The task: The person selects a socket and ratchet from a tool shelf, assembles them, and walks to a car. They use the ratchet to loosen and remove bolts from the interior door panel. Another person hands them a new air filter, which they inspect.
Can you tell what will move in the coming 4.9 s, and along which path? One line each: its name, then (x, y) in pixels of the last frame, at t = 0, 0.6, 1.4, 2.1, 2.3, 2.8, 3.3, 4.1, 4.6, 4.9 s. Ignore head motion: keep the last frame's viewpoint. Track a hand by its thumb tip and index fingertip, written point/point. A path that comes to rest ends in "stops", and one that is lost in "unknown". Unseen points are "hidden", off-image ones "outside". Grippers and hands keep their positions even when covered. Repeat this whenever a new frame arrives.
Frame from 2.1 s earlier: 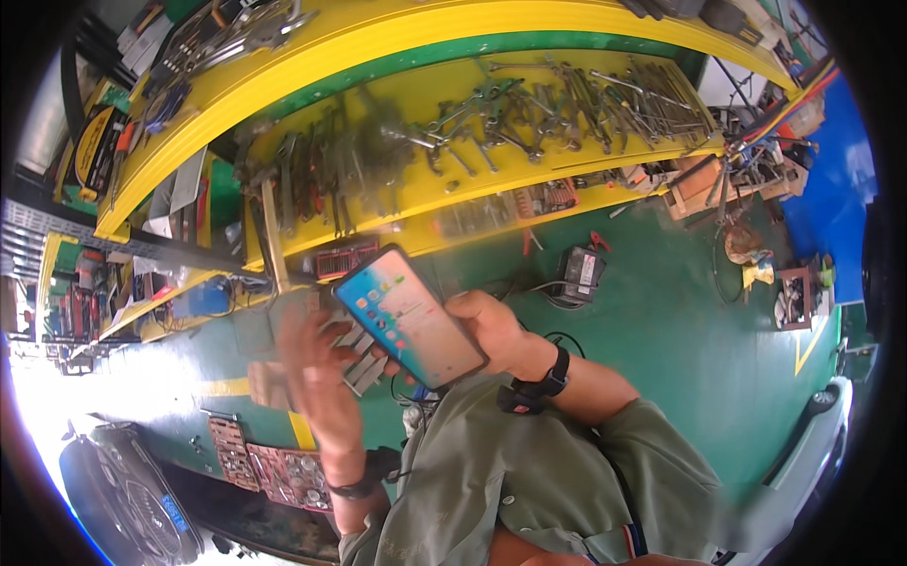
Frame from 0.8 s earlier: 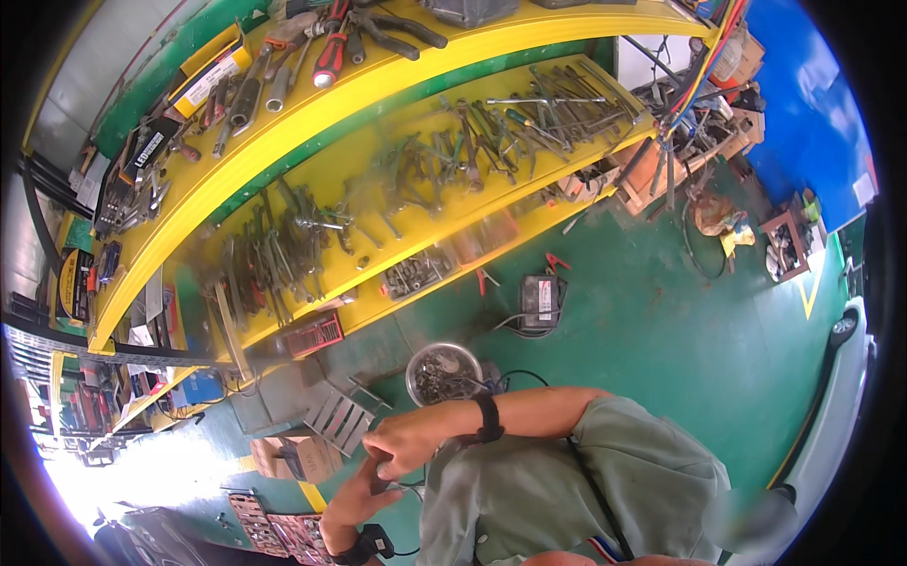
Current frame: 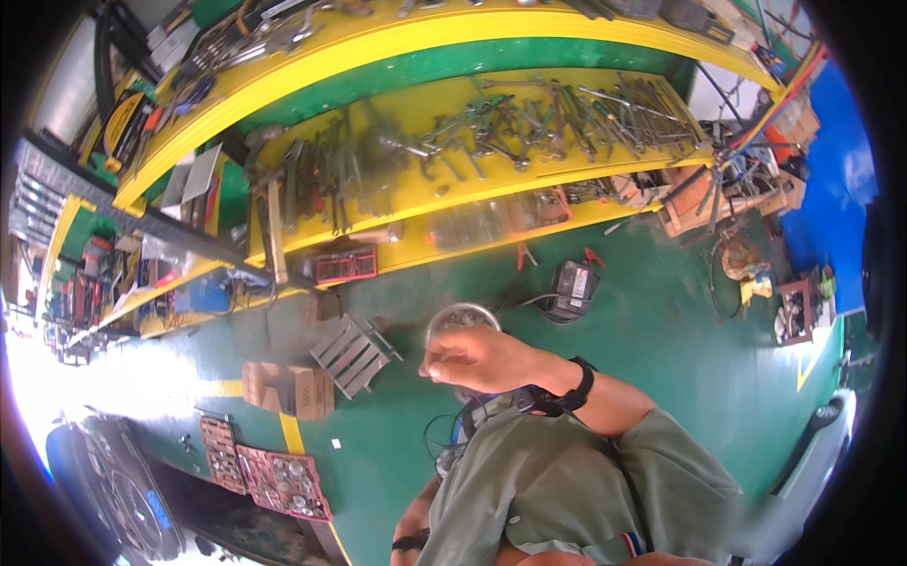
left hand: (447, 488)/(449, 478) (449, 469)/(456, 462) (516, 443)/(517, 441) (525, 428)/(528, 429) (525, 430)/(522, 424) (502, 445)/(508, 444) (495, 464)/(502, 460) (395, 475)/(403, 474) (372, 480)/(380, 478) (319, 415)/(321, 420)
right hand: (433, 373)/(430, 369) (416, 342)/(417, 343) (434, 258)/(436, 268) (422, 227)/(425, 236) (425, 215)/(426, 224) (446, 198)/(447, 208) (377, 205)/(383, 212) (328, 164)/(329, 160) (404, 195)/(406, 194) (428, 191)/(432, 191)

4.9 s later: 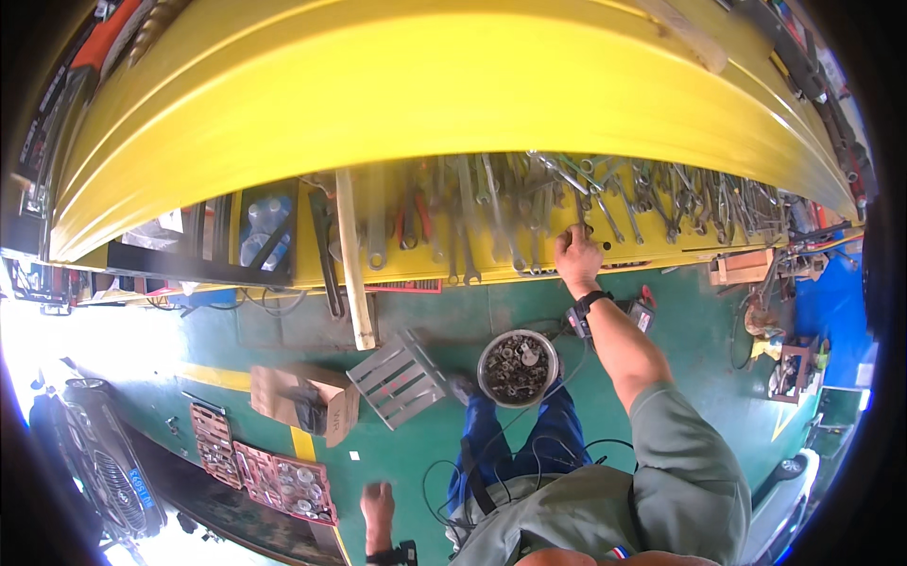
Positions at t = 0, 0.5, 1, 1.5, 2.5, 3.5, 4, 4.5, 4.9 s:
small ratchet with chrome deep socket: hidden hidden hidden hidden (476, 369) (703, 385) (694, 378) (657, 357) (782, 202)
left hand: (389, 483)/(389, 485) (435, 223)/(427, 203) (433, 233)/(423, 216) (427, 241)/(417, 227) (492, 390)/(486, 379) (691, 387)/(677, 409) (692, 397)/(671, 414) (664, 366)/(652, 374) (786, 200)/(778, 184)
right hand: (566, 233)/(569, 233) (559, 246)/(566, 230) (584, 266)/(589, 251) (574, 261)/(578, 248) (550, 241)/(556, 238) (738, 342)/(721, 341) (801, 291)/(800, 294) (832, 271)/(825, 248) (854, 241)/(853, 217)

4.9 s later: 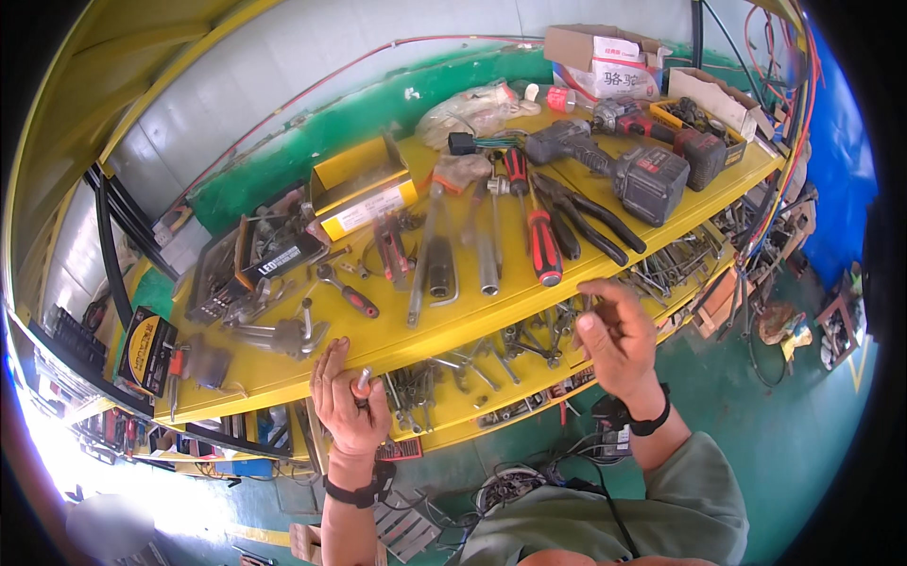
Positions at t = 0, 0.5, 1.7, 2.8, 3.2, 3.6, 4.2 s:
small ratchet with chrome deep socket: (363, 385) (391, 411) (403, 421) (406, 427) (403, 429) (414, 422) (427, 419)
left hand: (376, 379)/(361, 377) (372, 379)/(368, 382) (382, 381)/(374, 386) (388, 385)/(379, 390) (388, 387)/(381, 388) (397, 388)/(388, 387) (405, 383)/(398, 381)
right hand: (580, 315)/(581, 286) (545, 238)/(539, 213) (515, 275)/(525, 241) (526, 304)/(521, 274) (520, 321)/(513, 282) (533, 287)/(525, 276) (513, 311)/(512, 266)

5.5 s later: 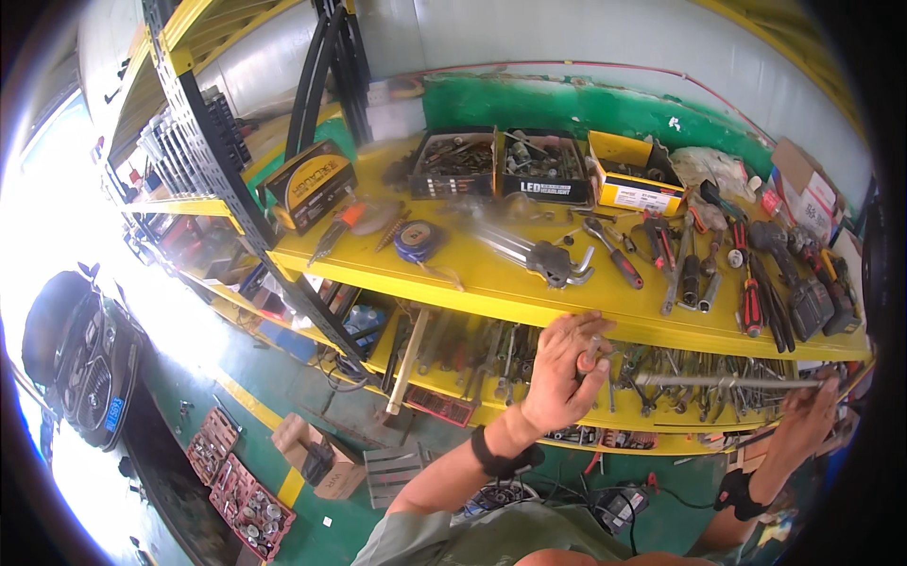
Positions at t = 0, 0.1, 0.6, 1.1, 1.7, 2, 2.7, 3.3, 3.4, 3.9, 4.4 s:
small ratchet with chrome deep socket: (595, 361) (595, 376) (581, 482) (589, 506) (389, 462) (419, 457) (438, 466) (511, 464) (527, 468) (534, 502) (435, 502)
long thin extension bar: (730, 382) (714, 411) (667, 459) (608, 508) (407, 450) (435, 441) (452, 451) (535, 466) (554, 466) (551, 502) hidden
short chrome extension bar with socket: hidden hidden hidden hidden (723, 476) (710, 487) (710, 491) (668, 473) (641, 467) (613, 476) (584, 485)
left hand: (599, 365)/(602, 359) (602, 390)/(608, 383) (588, 501)/(592, 494) (583, 521)/(581, 516) (410, 461)/(412, 468) (442, 457)/(443, 459) (462, 470)/(454, 472) (538, 482)/(541, 477) (553, 485)/(554, 481) (558, 509)/(560, 504) (476, 495)/(479, 504)
right hand: (832, 381)/(821, 373) (814, 392)/(799, 390) (759, 406)/(736, 411) (820, 408)/(812, 404) (740, 459)/(738, 444) (720, 479)/(725, 461) (721, 481)/(715, 472) (666, 476)/(660, 465) (639, 476)/(631, 466) (565, 514)/(563, 519) (580, 500)/(587, 505)

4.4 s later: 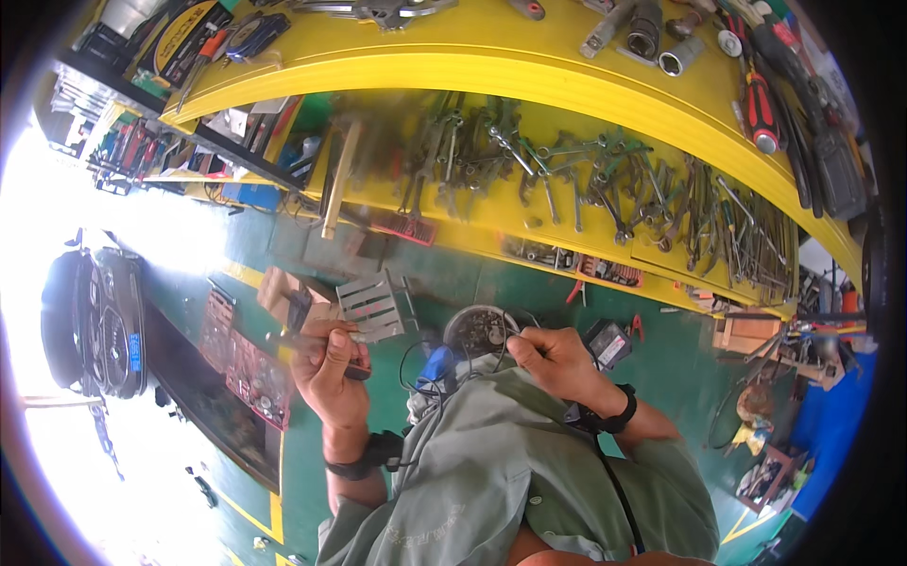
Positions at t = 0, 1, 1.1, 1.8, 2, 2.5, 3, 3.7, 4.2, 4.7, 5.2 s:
small ratchet with chrome deep socket: (305, 345) (532, 344) (527, 339) (410, 258) (377, 244) (344, 288) (358, 304) (253, 198) hidden hidden hidden
long thin extension bar: hidden hidden hidden (424, 267) (385, 257) hidden hidden hidden (171, 110) (184, 92) hidden
short chrome extension bar with socket: (512, 327) (592, 312) (588, 315) (453, 280) (408, 274) (372, 320) (385, 340) (279, 107) (179, 64) (197, 49) (195, 39)
left hand: (356, 333)/(360, 347) (551, 367)/(552, 365) (550, 362)/(552, 360) (429, 269)/(433, 273) (387, 259)/(394, 265) (355, 309)/(361, 309) (367, 339)/(375, 325) (276, 191)/(279, 170) (158, 138)/(172, 143) (167, 115)/(180, 129) (195, 77)/(205, 92)
right hand: (504, 349)/(518, 356) (603, 289)/(595, 296) (597, 293)/(590, 298) (454, 277)/(457, 288) (401, 279)/(409, 288) (365, 322)/(371, 326) (378, 341)/(382, 334) (252, 151)/(271, 120) outside outside outside

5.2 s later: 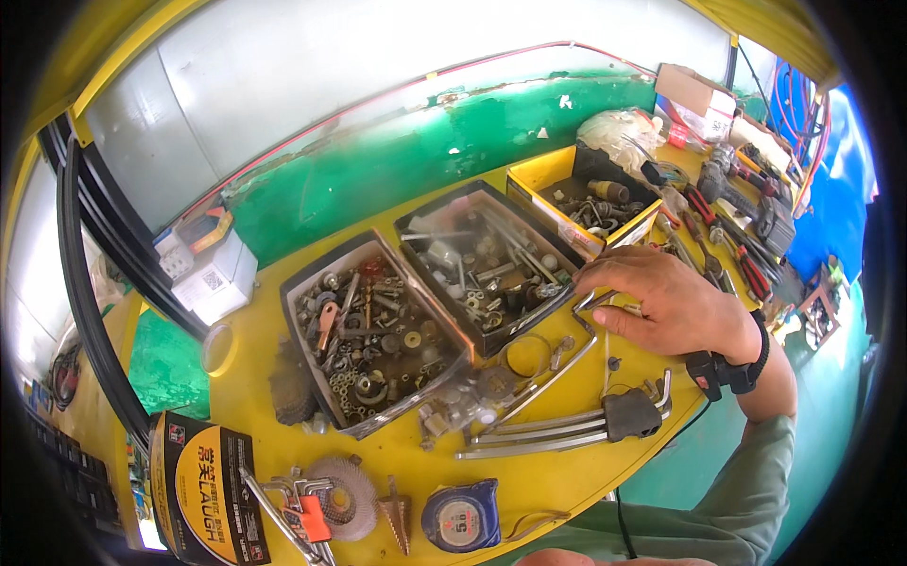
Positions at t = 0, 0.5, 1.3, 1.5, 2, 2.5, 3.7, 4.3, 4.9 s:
short chrome extension bar with socket: (274, 512) (278, 514) (275, 511) (280, 504) (283, 502) (289, 509) (283, 507) (284, 506) (292, 505)
loose chrome deep socket: hidden hidden hidden hidden (560, 289) (574, 327) (578, 375) (573, 375) (568, 391)
left hand: outside (377, 554)/(393, 555) outside/(383, 563) outside/(383, 564) outside outside outside outside outside
right hand: (601, 315)/(591, 292) (626, 293)/(619, 273) (514, 273)/(506, 266) (511, 266)/(499, 255) (572, 283)/(529, 260) (588, 324)/(551, 299) (583, 420)/(544, 346) (578, 417)/(539, 350) (581, 409)/(547, 384)

